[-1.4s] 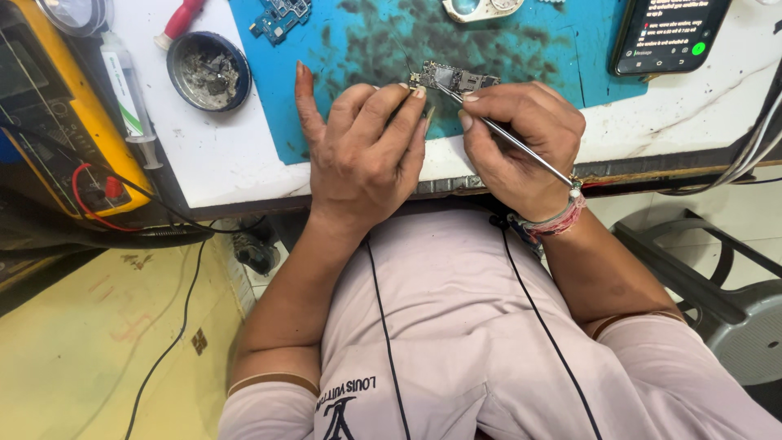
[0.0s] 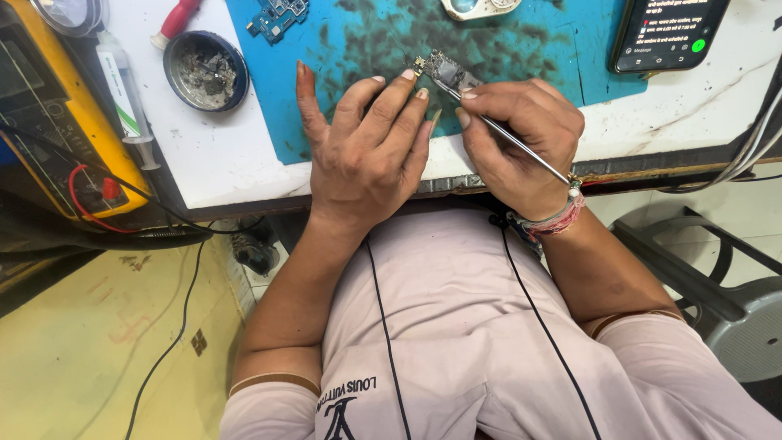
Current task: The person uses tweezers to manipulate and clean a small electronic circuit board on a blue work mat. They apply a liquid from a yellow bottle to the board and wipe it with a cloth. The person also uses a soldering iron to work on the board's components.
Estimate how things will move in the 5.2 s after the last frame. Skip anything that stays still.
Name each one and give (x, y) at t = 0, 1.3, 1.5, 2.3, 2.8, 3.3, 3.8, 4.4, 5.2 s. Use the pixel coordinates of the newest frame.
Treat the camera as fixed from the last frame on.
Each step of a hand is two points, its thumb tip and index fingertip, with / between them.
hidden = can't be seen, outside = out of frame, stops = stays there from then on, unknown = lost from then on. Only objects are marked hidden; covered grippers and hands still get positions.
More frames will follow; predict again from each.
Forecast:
left hand: (423, 125)/(420, 96) (423, 124)/(419, 86) (423, 123)/(420, 84) (421, 122)/(403, 75) (436, 132)/(415, 83) (434, 131)/(426, 90) stops

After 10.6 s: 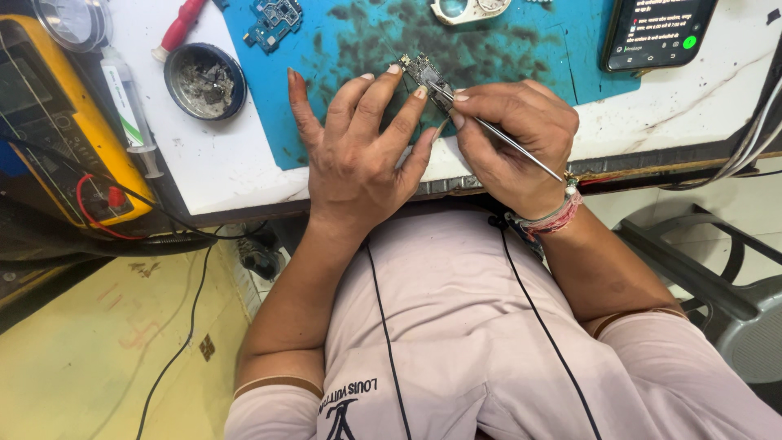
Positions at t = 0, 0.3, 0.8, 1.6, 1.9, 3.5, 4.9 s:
metal tweezers: (496, 132) (497, 128) (499, 132) (501, 161) (512, 147) (537, 106) (508, 129)
left hand: (429, 131)/(421, 94) (429, 131)/(420, 95) (429, 130)/(420, 94) (419, 138)/(427, 122) (426, 148)/(417, 140) unknown
right hand: (459, 113)/(460, 103) (461, 113)/(461, 101) (464, 112)/(464, 101) (450, 154)/(457, 141) (475, 146)/(479, 136) (504, 100)/(515, 73) (468, 115)/(469, 103)

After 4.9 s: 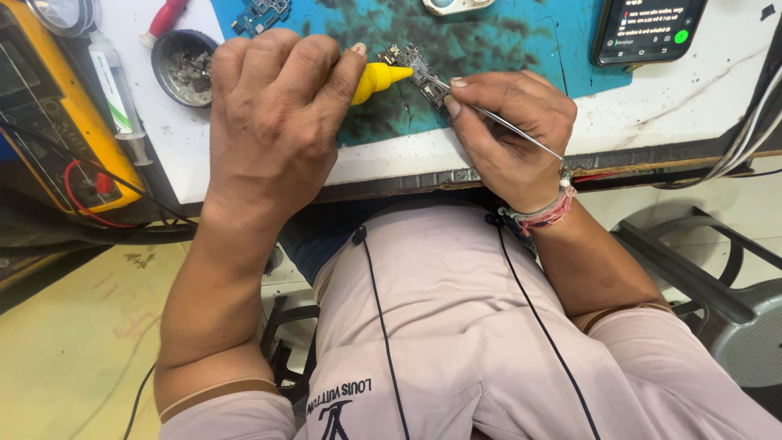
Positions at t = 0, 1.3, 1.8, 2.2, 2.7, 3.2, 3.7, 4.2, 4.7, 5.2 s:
metal tweezers: (495, 117) (485, 106) (491, 111) (497, 111) (495, 114) (491, 118) (491, 117) (485, 115) (491, 115) (504, 102)
right hand: (455, 103)/(456, 90) (448, 96)/(451, 80) (453, 95)/(453, 82) (461, 93)/(463, 82) (461, 93)/(460, 84) (456, 100)/(456, 92) (450, 99)/(452, 88) (452, 98)/(453, 88) (454, 97)/(455, 87) (466, 83)/(467, 61)

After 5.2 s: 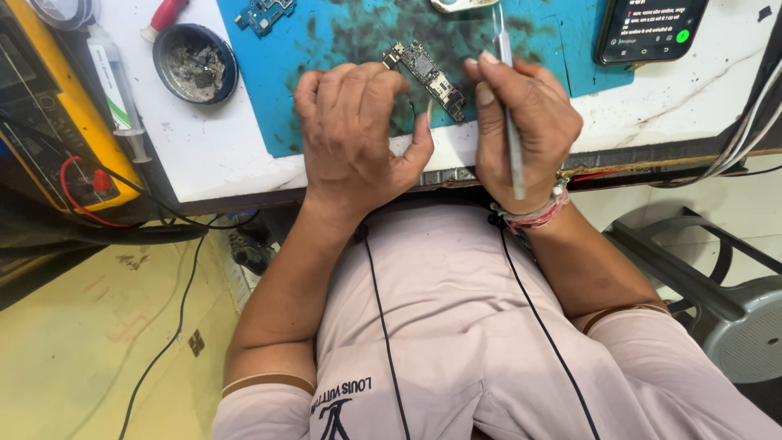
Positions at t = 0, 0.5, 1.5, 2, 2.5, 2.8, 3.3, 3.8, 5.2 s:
metal tweezers: (511, 104) (495, 111) (623, 109) (494, 119) (489, 121) (492, 119) (487, 122) stops
narrow dark circuit board: (433, 77) (423, 81) stops
left hand: (423, 114)/(398, 78) (441, 128)/(404, 65) (425, 110)/(402, 63) (418, 111)/(406, 64) stops
right hand: (473, 85)/(475, 64) (465, 110)/(474, 62) (591, 78)/(649, 8) (454, 109)/(462, 80) (450, 104)/(452, 86) (449, 104)/(452, 88) (446, 104)/(450, 85) (444, 105)/(450, 88) (443, 109)/(445, 93)

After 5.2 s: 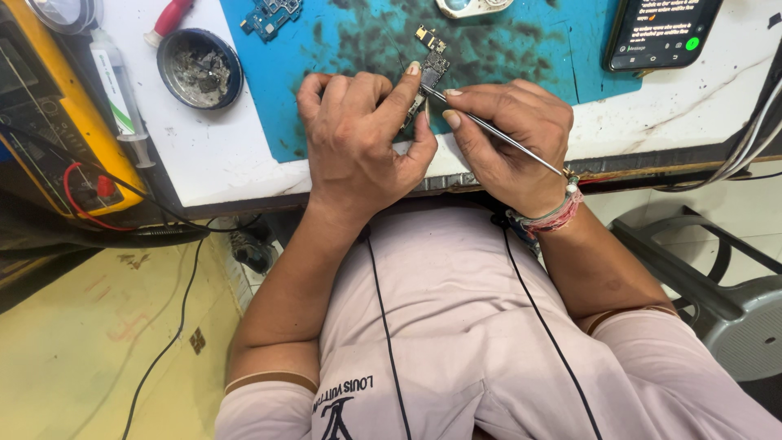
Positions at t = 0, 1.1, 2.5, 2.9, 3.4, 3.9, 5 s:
left hand: (425, 115)/(417, 68) (416, 119)/(403, 83) stops

